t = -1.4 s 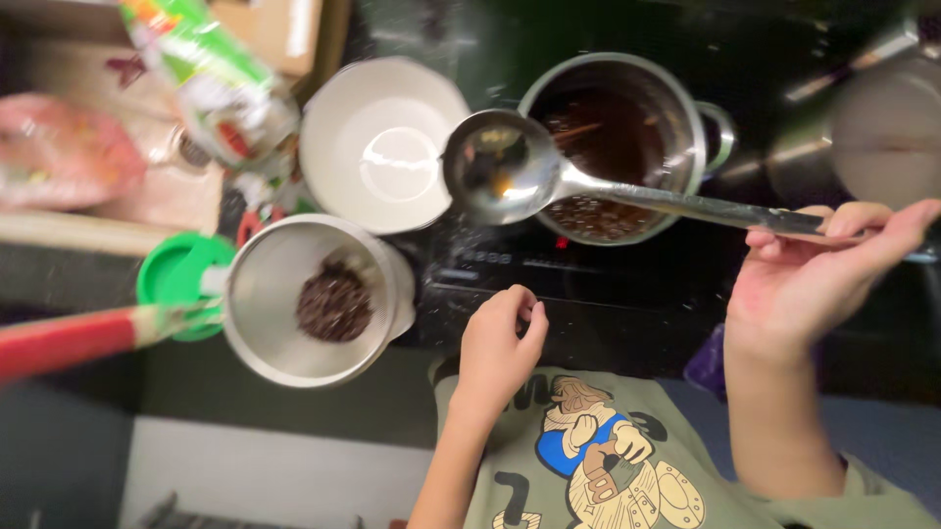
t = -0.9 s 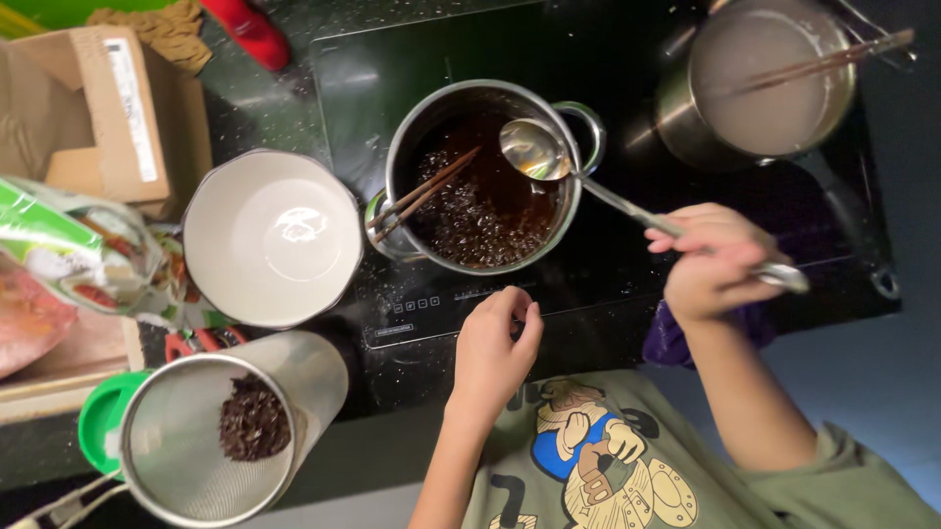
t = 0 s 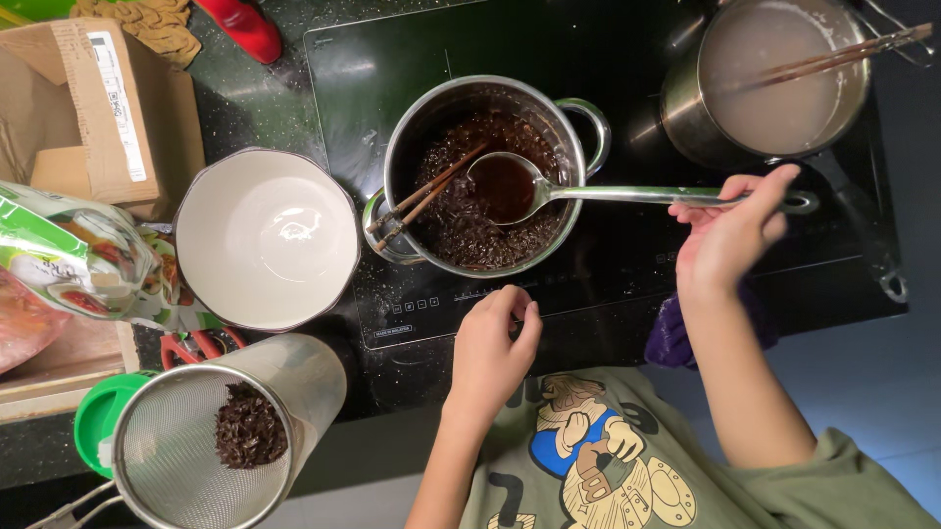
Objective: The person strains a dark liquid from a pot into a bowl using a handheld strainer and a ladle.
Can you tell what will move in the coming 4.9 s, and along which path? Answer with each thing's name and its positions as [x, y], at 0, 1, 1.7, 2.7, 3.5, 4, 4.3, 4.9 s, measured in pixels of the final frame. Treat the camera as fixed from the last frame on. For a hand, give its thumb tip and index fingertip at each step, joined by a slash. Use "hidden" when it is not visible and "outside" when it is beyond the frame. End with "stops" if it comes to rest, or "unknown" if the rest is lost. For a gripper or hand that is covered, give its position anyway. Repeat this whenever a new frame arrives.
long-handled steel ladle: [617, 194] [606, 207] [496, 186] [291, 373] [518, 212] [659, 198] [652, 194] [666, 197]
left hand: [535, 306]/[525, 310] [508, 311]/[498, 320] [451, 339]/[445, 344] [385, 390]/[380, 397] [482, 345]/[474, 348] [555, 314]/[544, 316] [566, 304]/[554, 307] [565, 301]/[554, 303]
right hand: [799, 165]/[738, 196] [814, 179]/[755, 208] [741, 55]/[702, 131] [433, 433]/[443, 390] [765, 174]/[711, 219] [847, 223]/[764, 237] [804, 220]/[738, 224] [870, 199]/[784, 226]

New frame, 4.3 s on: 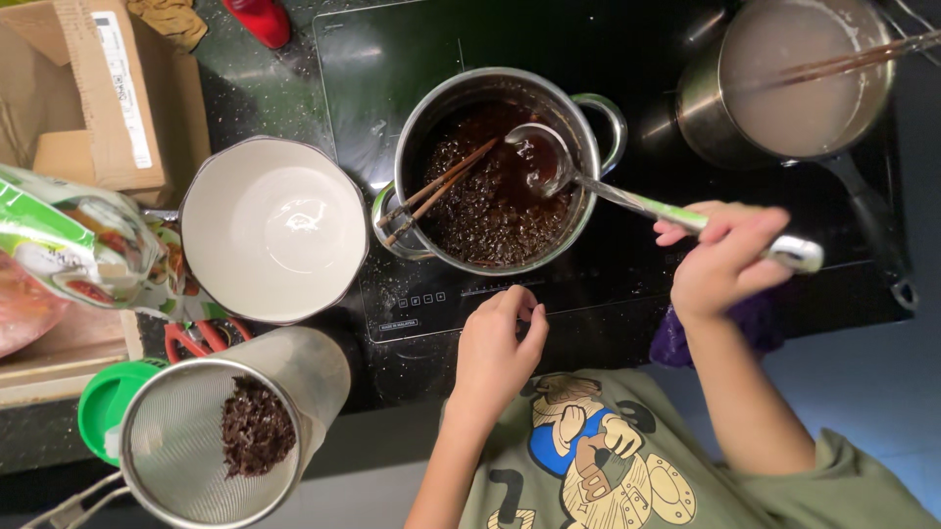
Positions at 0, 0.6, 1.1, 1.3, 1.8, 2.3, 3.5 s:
long-handled steel ladle: [629, 200] [644, 203] [626, 204] [620, 203] [556, 203] [372, 233] [547, 158]
left hand: [542, 310]/[530, 312] [541, 306]/[531, 308] [532, 308]/[520, 310] [522, 310]/[513, 314] [487, 321]/[478, 325] [407, 370]/[404, 368] [482, 335]/[477, 334]
right hand: [776, 230]/[714, 232] [843, 209]/[761, 234] [847, 187]/[786, 212] [866, 176]/[791, 221] [851, 98]/[786, 160] [560, 84]/[537, 163] [803, 169]/[731, 203]

